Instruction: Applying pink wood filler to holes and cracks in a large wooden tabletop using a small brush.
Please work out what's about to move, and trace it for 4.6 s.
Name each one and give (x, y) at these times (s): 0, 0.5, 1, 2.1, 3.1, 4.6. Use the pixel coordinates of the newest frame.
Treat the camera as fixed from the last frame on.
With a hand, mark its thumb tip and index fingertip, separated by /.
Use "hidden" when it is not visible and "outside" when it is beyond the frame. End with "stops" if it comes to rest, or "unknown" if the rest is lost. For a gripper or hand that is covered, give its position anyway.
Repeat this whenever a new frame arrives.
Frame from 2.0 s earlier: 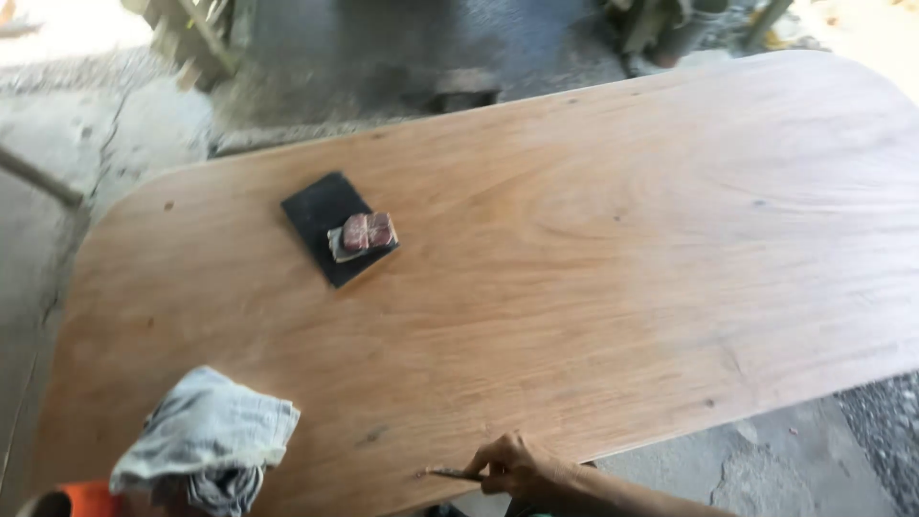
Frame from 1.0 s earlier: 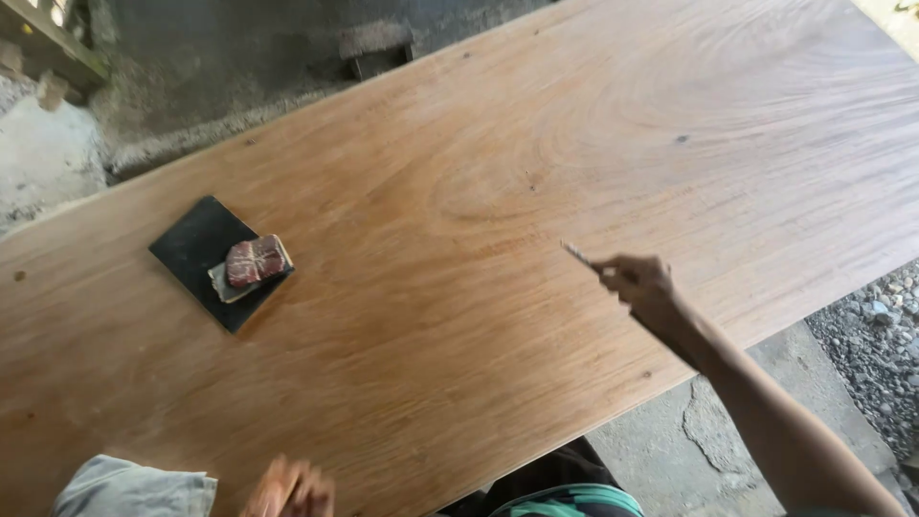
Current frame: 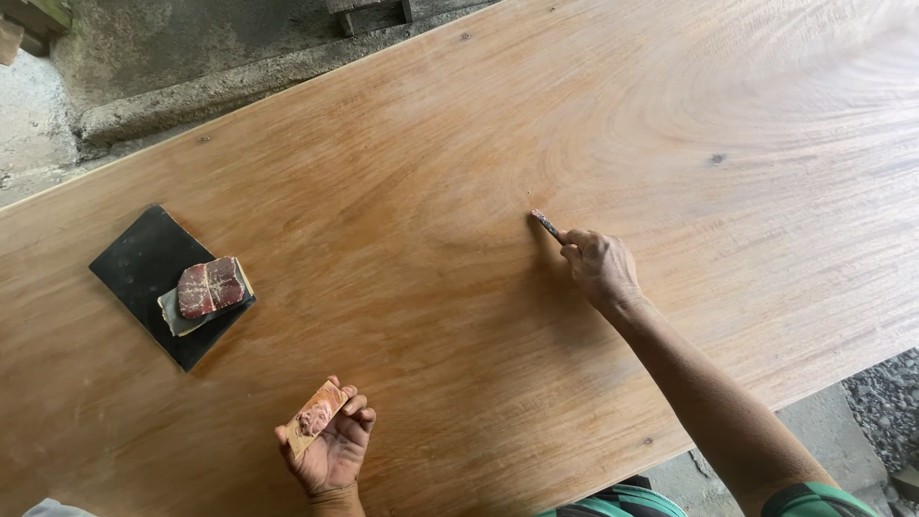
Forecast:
long dark filler applicator tool: (589, 261) (625, 258) (617, 260) (624, 259) (640, 237) (664, 197)
small wood piece with pink filler: (316, 415) (316, 414) (316, 413) (314, 416) (310, 422) (318, 438)
left hand: (273, 433)/(334, 380) (273, 433)/(333, 380) (273, 429)/(335, 378) (271, 433)/(333, 382) (267, 440)/(329, 388) (273, 457)/(336, 404)
right hand: (565, 248)/(560, 239) (570, 238)/(568, 235) (570, 242)/(569, 237) (570, 243)/(567, 238) (582, 230)/(577, 226) (595, 220)/(589, 217)

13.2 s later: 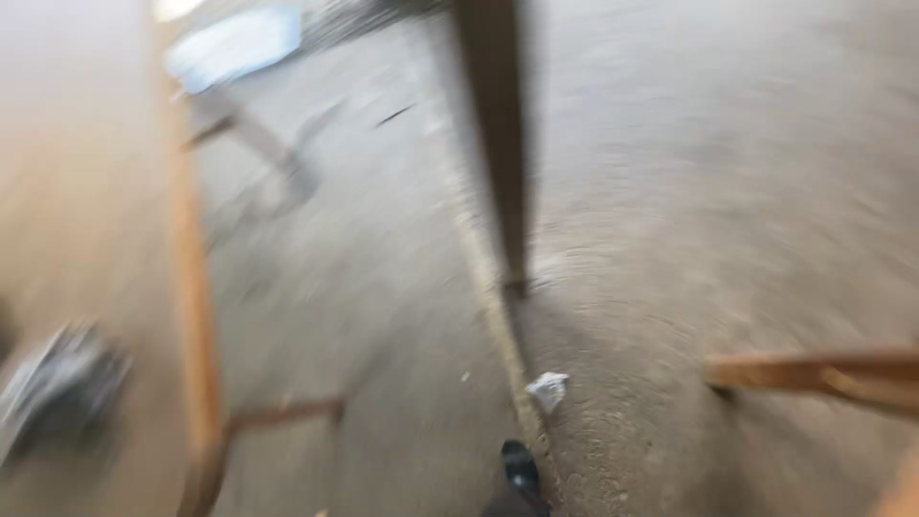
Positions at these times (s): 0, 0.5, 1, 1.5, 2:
long dark filler applicator tool: hidden hidden (582, 479) (356, 414) (289, 290)

